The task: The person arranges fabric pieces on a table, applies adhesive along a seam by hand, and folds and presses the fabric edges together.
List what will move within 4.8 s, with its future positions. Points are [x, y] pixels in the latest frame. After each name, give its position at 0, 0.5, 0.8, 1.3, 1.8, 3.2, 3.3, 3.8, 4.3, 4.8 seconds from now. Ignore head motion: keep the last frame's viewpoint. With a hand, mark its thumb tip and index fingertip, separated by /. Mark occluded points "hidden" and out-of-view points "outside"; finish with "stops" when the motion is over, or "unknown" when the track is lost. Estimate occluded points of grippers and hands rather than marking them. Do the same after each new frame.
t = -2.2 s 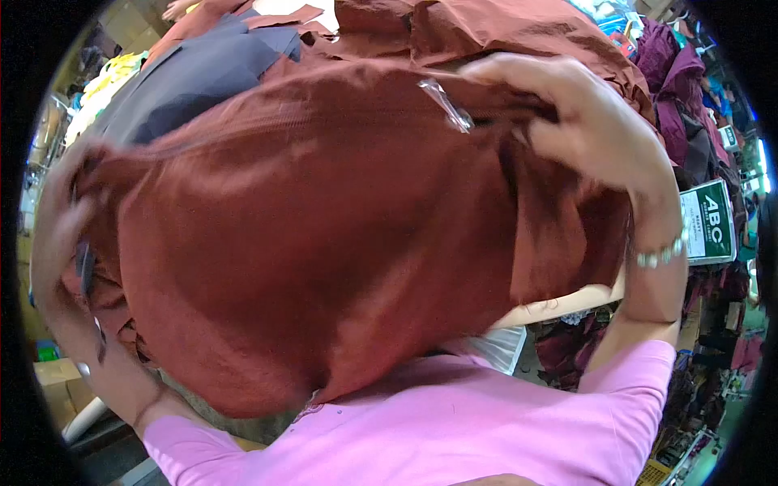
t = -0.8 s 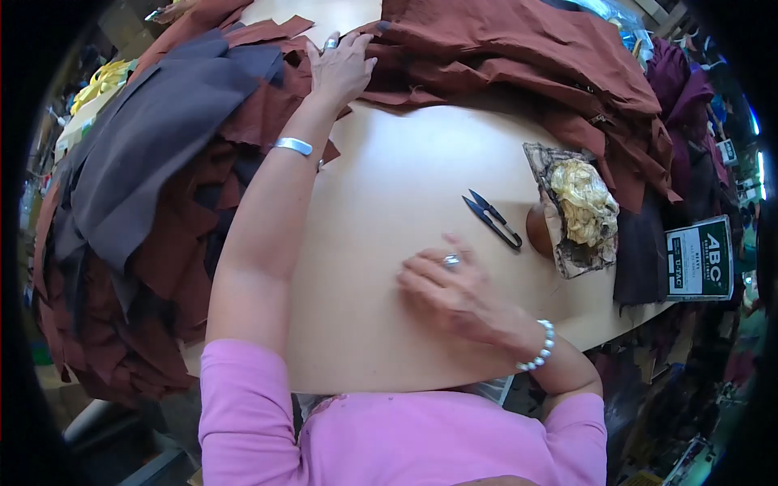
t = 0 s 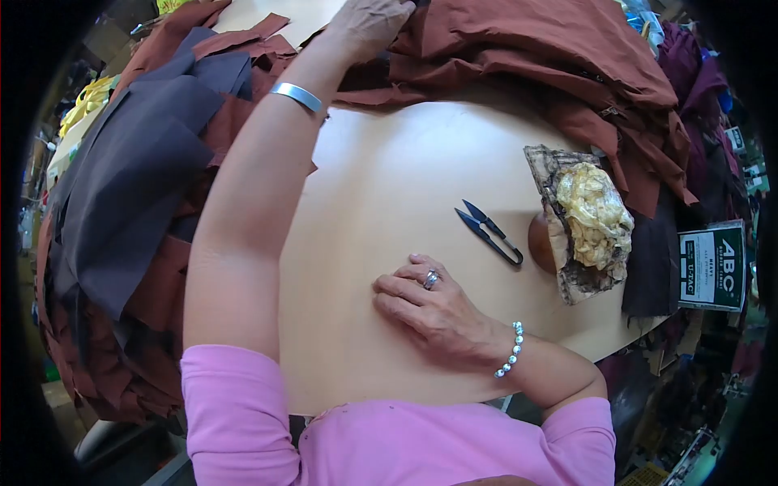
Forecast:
rust-brown garment with zipper: [529, 51] [519, 50] [516, 52] [501, 50] [499, 60] [496, 47] stops
rust-brown garment with dark lining: [140, 164] [140, 164] [140, 164] [140, 164] [140, 164] [144, 175] [138, 178] [136, 298] [193, 307] [217, 281]
left hand: [390, 14]/[404, 7] [399, 1]/outside [356, 26]/[358, 15] [338, 28]/[346, 21] [394, 157]/[406, 121] [137, 156]/[129, 166] [120, 165]/[119, 173] [94, 316]/[113, 299] [94, 332]/[83, 320] [114, 265]/[95, 256]
right hand: [399, 316]/[382, 298] [397, 312]/[382, 298] [395, 311]/[383, 299] [397, 310]/[383, 298] [397, 309]/[383, 298] [393, 310]/[380, 304] [391, 311]/[380, 306] [411, 293]/[400, 263] [409, 289]/[394, 264] [411, 292]/[391, 278]

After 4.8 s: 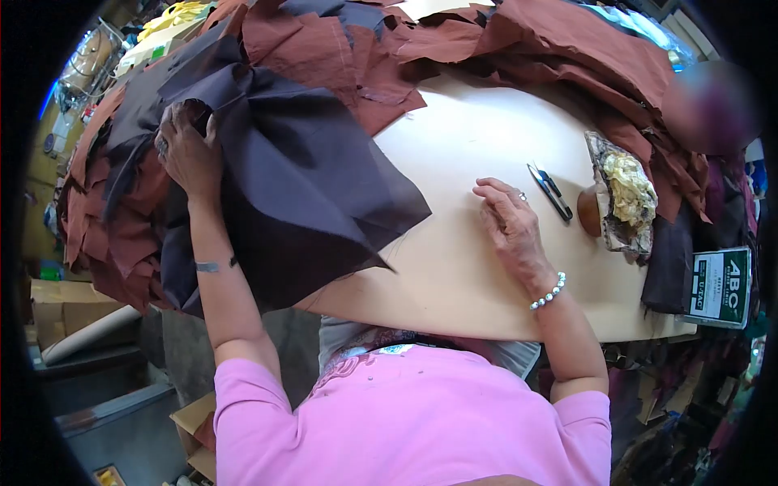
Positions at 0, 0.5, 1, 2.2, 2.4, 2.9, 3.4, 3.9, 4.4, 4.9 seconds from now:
rust-brown garment with dark lining: [304, 170] [362, 222] [389, 224] [405, 201] [355, 199] [341, 149] [336, 197] [347, 192] [372, 163] [421, 157]
left hand: [205, 120]/[189, 105] [331, 217]/[322, 210] [391, 196]/[389, 164] [208, 169]/[227, 153] [125, 223]/[126, 183] [371, 46]/[389, 47] [347, 83]/[385, 99] [413, 205]/[428, 187] [366, 194]/[391, 165] [436, 118]/[436, 79]
right hand: [488, 212]/[479, 191] [510, 198]/[527, 160] [487, 210]/[493, 170] [533, 161]/[539, 134] [421, 165]/[419, 116] [458, 195]/[469, 150] [422, 129]/[424, 110] [481, 124]/[485, 96] [495, 108]/[501, 80] [495, 115]/[501, 85]

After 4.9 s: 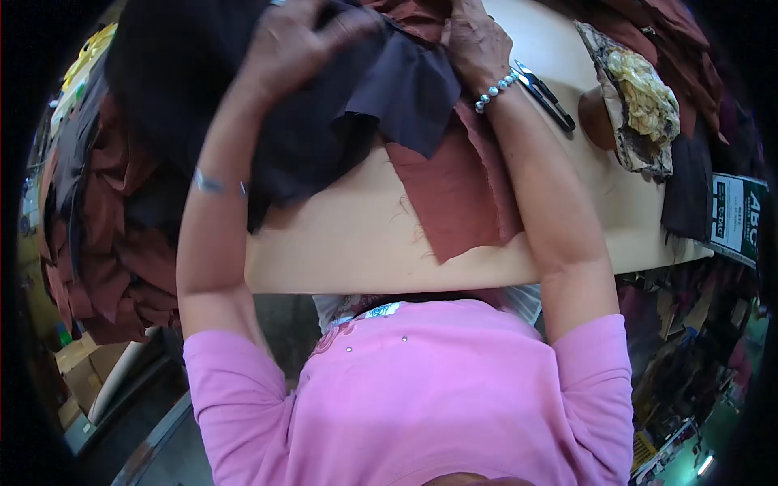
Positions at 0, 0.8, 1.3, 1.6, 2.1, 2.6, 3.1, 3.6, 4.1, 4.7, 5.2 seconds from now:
rust-brown garment with dark lining: [353, 85] [387, 87] [391, 97] [401, 104] [410, 105] [401, 114] [396, 125] [398, 138] [404, 145] stops
left hand: [364, 30]/outside [385, 75]/[384, 60] [387, 77]/[388, 62] [386, 79]/[391, 66] [406, 114]/[392, 80] [381, 96]/[381, 86] [439, 203]/[459, 186] [435, 234]/[461, 215] [437, 238]/[468, 213] [440, 248]/[476, 226] [428, 217]/[466, 193]
right hand: [451, 14]/outside [474, 32]/outside [495, 84]/[490, 32] [482, 81]/[467, 40] [498, 81]/[488, 39] [494, 82]/[478, 38] [508, 82]/[513, 39] [516, 184]/[531, 130] [515, 209]/[528, 163] [517, 209]/[523, 169] [522, 172]/[532, 123]

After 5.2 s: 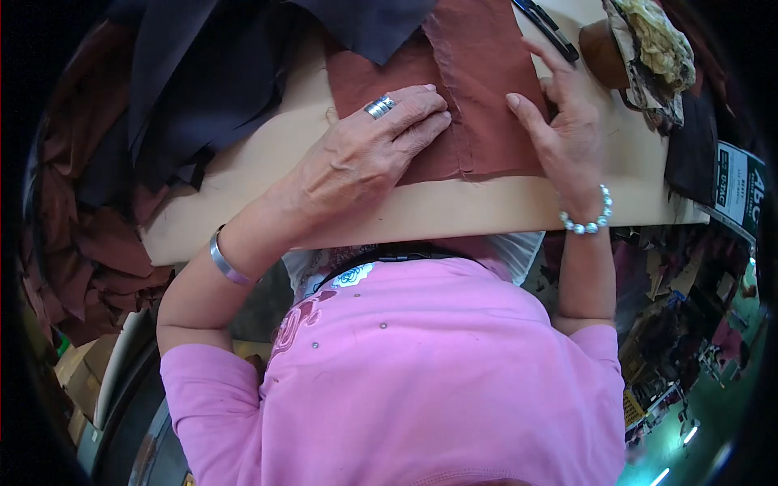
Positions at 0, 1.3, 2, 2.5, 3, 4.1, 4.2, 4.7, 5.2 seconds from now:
rust-brown garment with dark lining: [365, 63] [367, 56] [370, 43] [372, 46] [373, 43] [373, 45] [368, 42] [377, 44] [377, 65]
left hand: [401, 147]/[449, 117] [402, 126]/[459, 106] [411, 107]/[450, 86] [407, 102]/[461, 90] [404, 82]/[458, 66] [406, 60]/[447, 46] [408, 59]/[449, 46] [400, 28]/[425, 9] [394, 61]/[422, 49]
right hand: [517, 97]/[528, 42] [517, 71]/[515, 16] [521, 61]/outside [520, 40]/outside [521, 44]/outside [506, 11]/outside [508, 9]/outside [509, 11]/outside [511, 42]/outside

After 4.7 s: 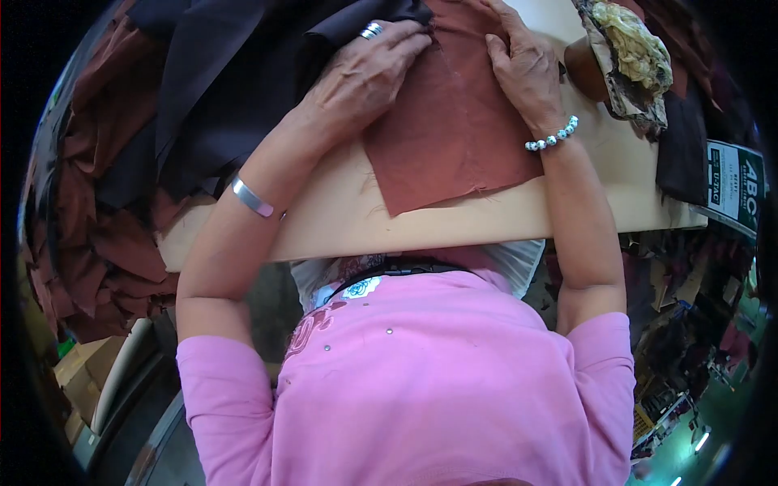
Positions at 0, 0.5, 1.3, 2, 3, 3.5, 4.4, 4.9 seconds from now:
rust-brown garment with dark lining: [383, 73] [383, 92] [384, 94] [378, 92] [377, 94] [376, 93] [375, 86] [372, 87]
left hand: [403, 58]/[423, 40] [398, 89]/[422, 77] [390, 101]/[434, 86] [392, 82]/[424, 66] [392, 83]/[434, 70] [420, 14]/[415, 0] outside outside
right hand: [498, 38]/outside [501, 66]/[490, 21] [485, 44]/outside [468, 29]/outside [486, 34]/outside [445, 92]/[428, 69] [446, 83]/[434, 63] [449, 88]/[430, 51]

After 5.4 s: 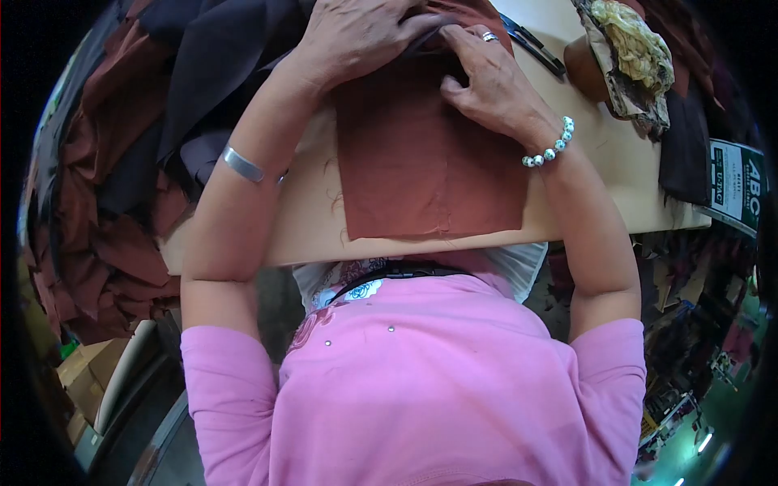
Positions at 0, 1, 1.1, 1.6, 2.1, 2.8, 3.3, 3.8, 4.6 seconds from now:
rust-brown garment with dark lining: [371, 91] [371, 90] [372, 92] [367, 101] [374, 98] [402, 77] [395, 80] [398, 75] [378, 92]
cardboard lid with dried glue lump: [631, 56] [631, 56] [631, 56] [631, 56] [631, 56] [625, 44] [665, 97] [660, 93] [660, 93]
left hand: [423, 20]/[411, 4] [391, 6]/[392, 4] [406, 17]/[399, 10] [422, 25]/[404, 8] [423, 29]/[405, 7] [418, 31]/[413, 11] [408, 19]/[410, 8] stops
right hand: [450, 76]/[433, 39] [455, 79]/[430, 43] [454, 77]/[427, 42] [454, 230]/[435, 194] [450, 220]/[445, 204] [618, 49]/[661, 24] [660, 105]/[692, 100] [611, 104]/[613, 63] [461, 56]/[434, 35]

